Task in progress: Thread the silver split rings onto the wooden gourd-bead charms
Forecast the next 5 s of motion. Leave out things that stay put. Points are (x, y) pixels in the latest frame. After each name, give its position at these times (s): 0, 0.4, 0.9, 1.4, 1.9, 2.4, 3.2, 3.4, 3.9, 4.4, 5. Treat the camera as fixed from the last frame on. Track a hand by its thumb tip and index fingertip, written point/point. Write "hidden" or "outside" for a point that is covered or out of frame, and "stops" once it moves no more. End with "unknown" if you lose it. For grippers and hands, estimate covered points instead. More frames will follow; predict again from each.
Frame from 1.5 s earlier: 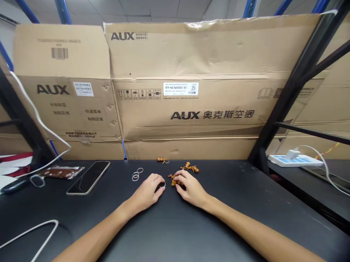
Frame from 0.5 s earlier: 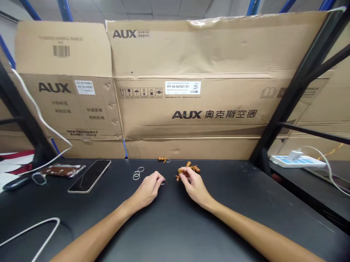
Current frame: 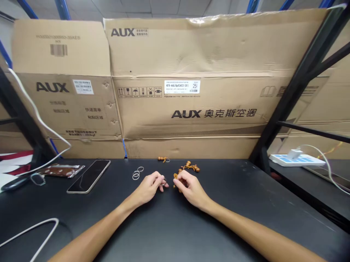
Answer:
wooden gourd-bead charm: (177, 179) (173, 186) (174, 189) (174, 189) (173, 187) (174, 189) (175, 191) (174, 184) stops
silver split ring: (165, 182) (166, 183) (167, 185) (169, 185) (169, 186) (170, 186) (170, 187) (170, 185) (170, 186) (165, 183) (164, 181)
left hand: (165, 175)/(163, 184) (166, 178)/(165, 186) (169, 181)/(167, 189) (169, 184)/(169, 191) (170, 185)/(170, 191) (169, 185)/(168, 193) (171, 189)/(169, 194) (171, 188)/(168, 193) (171, 189)/(169, 192) (165, 181)/(163, 188) (168, 190)/(165, 195)
right hand: (176, 179)/(179, 185) (172, 183)/(171, 189) (171, 185)/(171, 192) (171, 186)/(173, 195) (171, 187)/(178, 196) (172, 186)/(173, 191) (173, 188)/(173, 192) (174, 184)/(175, 189) (174, 183)/(174, 188) (172, 187)/(171, 179) (172, 190)/(176, 193)

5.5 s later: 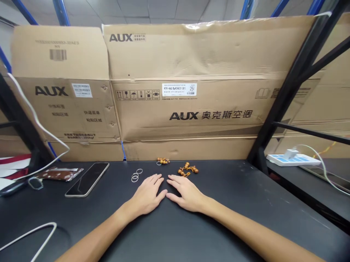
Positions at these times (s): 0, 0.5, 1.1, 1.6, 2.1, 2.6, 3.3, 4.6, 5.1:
silver split ring: (135, 179) (135, 179) hidden hidden (165, 184) (171, 189) (168, 189) (161, 178) (161, 178)
silver split ring: (135, 175) (135, 175) (152, 175) (154, 174) (166, 179) (159, 177) (150, 174) stops
left hand: (166, 191)/(165, 179) (166, 191)/(166, 179) (166, 190)/(164, 179) (165, 190)/(164, 179) (165, 192)/(169, 177) (165, 189)/(165, 176) (169, 195)/(173, 191) (161, 177)/(161, 177) (162, 178)/(162, 179)

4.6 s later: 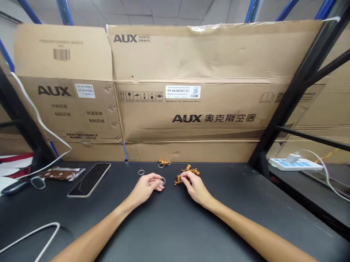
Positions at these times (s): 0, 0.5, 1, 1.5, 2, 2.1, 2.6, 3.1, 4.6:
wooden gourd-bead charm: (179, 178) (178, 178) (178, 178) (183, 185) (176, 193) (176, 193) (177, 194) (177, 195) hidden
silver split ring: (162, 180) (162, 180) (161, 180) (163, 180) (165, 183) (167, 184) (170, 187) (171, 189) (169, 188)
left hand: (163, 180)/(163, 179) (164, 180)/(163, 181) (164, 180)/(163, 183) (164, 179)/(163, 186) (167, 182)/(168, 187) (168, 184)/(168, 189) (172, 189)/(172, 194) (172, 190)/(173, 197) (171, 190)/(169, 187)
right hand: (182, 176)/(179, 179) (180, 177)/(179, 177) (181, 175)/(180, 174) (180, 178)/(178, 177) (174, 186)/(173, 183) (174, 186)/(172, 184) (175, 185)/(174, 188) (175, 186)/(175, 188) (171, 193)/(170, 197)

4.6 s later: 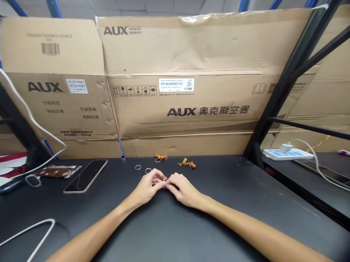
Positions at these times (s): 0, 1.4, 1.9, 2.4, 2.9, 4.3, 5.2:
wooden gourd-bead charm: hidden (170, 184) (171, 187) (171, 187) (175, 184) (171, 157) (171, 157)
silver split ring: (165, 180) (167, 184) (168, 186) (167, 183) (165, 179) (164, 162) (164, 162)
left hand: (167, 181)/(165, 180) (169, 188)/(171, 185) (170, 190)/(174, 183) (170, 187)/(173, 182) (167, 181)/(169, 178) (165, 188)/(164, 176) (159, 181)/(153, 171)
right hand: (167, 185)/(166, 189) (169, 179)/(171, 186) (169, 181)/(172, 189) (169, 183)/(174, 192) (168, 183)/(167, 186) (172, 189)/(169, 176) (182, 170)/(181, 164)

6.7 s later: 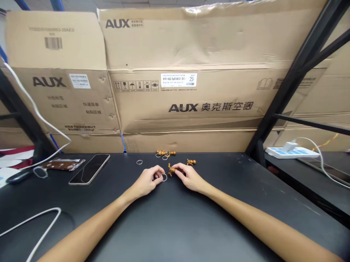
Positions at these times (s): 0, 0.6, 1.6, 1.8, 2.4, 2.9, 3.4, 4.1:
wooden gourd-bead charm: (171, 170) (170, 173) (169, 171) (169, 171) (171, 174) (171, 176) (171, 178) (170, 180)
right hand: (174, 170)/(171, 170) (172, 173)/(168, 172) (172, 173)/(169, 171) (172, 173)/(169, 170) (174, 176)/(169, 175) (170, 180)/(168, 179) (169, 179)/(168, 182) (170, 174)/(171, 178)

